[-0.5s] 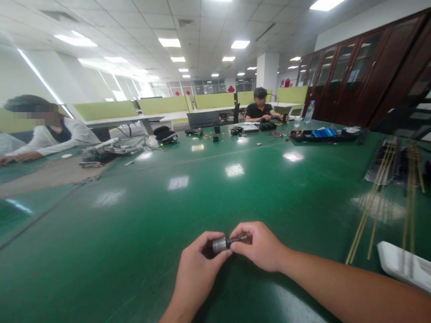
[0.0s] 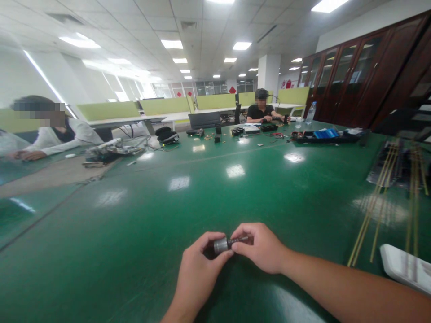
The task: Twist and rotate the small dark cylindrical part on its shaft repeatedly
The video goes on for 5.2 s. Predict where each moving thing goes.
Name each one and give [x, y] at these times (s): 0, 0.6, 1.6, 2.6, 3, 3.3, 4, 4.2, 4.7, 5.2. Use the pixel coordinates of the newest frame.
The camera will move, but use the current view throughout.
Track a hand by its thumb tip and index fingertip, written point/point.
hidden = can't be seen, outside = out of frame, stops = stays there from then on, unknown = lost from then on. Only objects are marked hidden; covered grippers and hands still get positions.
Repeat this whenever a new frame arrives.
small metal motor with dark shaft: [222, 245] [222, 245] [222, 244] [219, 243] [218, 242] [217, 241] stops
left hand: [229, 250]/[224, 241] [229, 251]/[224, 241] [229, 250]/[224, 241] [226, 248]/[221, 238] [226, 248]/[220, 237] [226, 247]/[220, 236] [225, 246]/[218, 235] stops
right hand: [234, 249]/[231, 244] [233, 249]/[232, 245] [233, 248]/[233, 245] [234, 243]/[235, 241] [235, 241]/[236, 239] [235, 240]/[237, 238] [235, 239]/[237, 238] [236, 240]/[237, 238] [236, 238]/[238, 237] [237, 234]/[239, 235]

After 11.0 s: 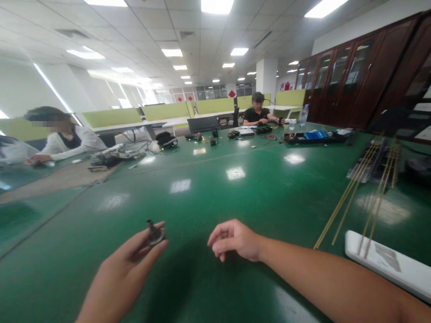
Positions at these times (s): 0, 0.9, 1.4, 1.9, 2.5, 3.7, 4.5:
small metal motor with dark shaft: [155, 234] [204, 242] stops
left hand: [163, 244]/[159, 230] [206, 247]/[206, 237] stops
right hand: [212, 252]/[210, 247] [219, 248]/[211, 231] [216, 244]/[212, 235] [214, 245]/[211, 241] [215, 246]/[214, 243] [215, 247]/[215, 243] [215, 244]/[217, 241]

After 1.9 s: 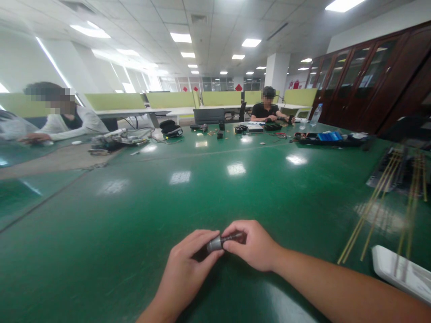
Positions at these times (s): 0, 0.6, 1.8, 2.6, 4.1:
small metal motor with dark shaft: [216, 244] [216, 244] [216, 245] [214, 243] [208, 237]
left hand: [219, 249]/[221, 237] [218, 251]/[221, 238] [217, 250]/[221, 237] [217, 249]/[219, 237] [213, 243]/[212, 230]
right hand: [226, 246]/[222, 241] [226, 248]/[225, 244] [227, 249]/[227, 245] [227, 245]/[228, 242] [229, 234]/[233, 232]

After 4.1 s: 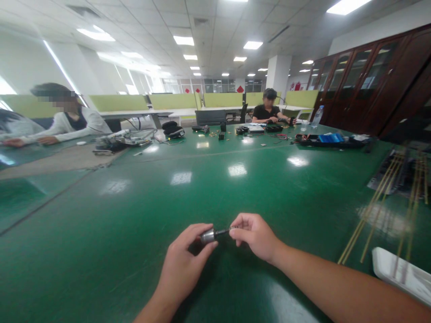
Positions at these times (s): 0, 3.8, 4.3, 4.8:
right hand: [230, 233]/[233, 232] [242, 212]/[239, 227] [242, 213]/[239, 228] [237, 224]/[236, 222]

